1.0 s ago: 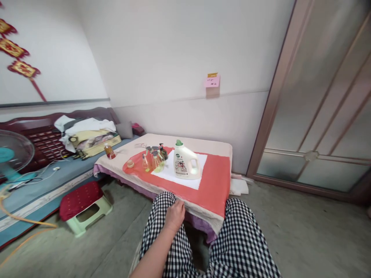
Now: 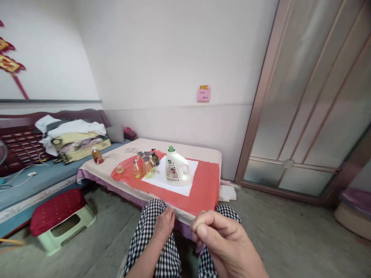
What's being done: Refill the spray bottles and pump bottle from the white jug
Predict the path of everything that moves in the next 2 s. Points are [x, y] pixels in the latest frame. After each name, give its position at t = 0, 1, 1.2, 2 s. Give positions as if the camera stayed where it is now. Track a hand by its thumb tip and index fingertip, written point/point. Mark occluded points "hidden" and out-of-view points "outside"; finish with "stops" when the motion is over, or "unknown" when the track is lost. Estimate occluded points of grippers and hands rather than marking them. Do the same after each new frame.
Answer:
right hand: [198, 225]/[197, 235] [194, 233]/[199, 228] [193, 236]/[197, 230] [193, 233]/[190, 227]

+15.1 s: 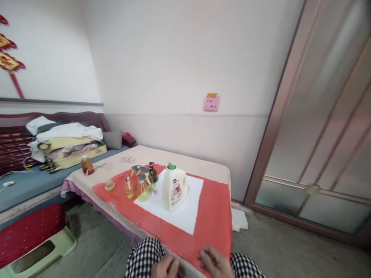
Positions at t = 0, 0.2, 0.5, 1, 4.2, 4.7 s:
green and grey trigger spray head with tube: [143, 178] [143, 178] [143, 178] [143, 178] hidden outside
right hand: [201, 250]/[199, 259] [201, 237]/[197, 254] [203, 238]/[199, 272] [203, 233]/[199, 266] unknown

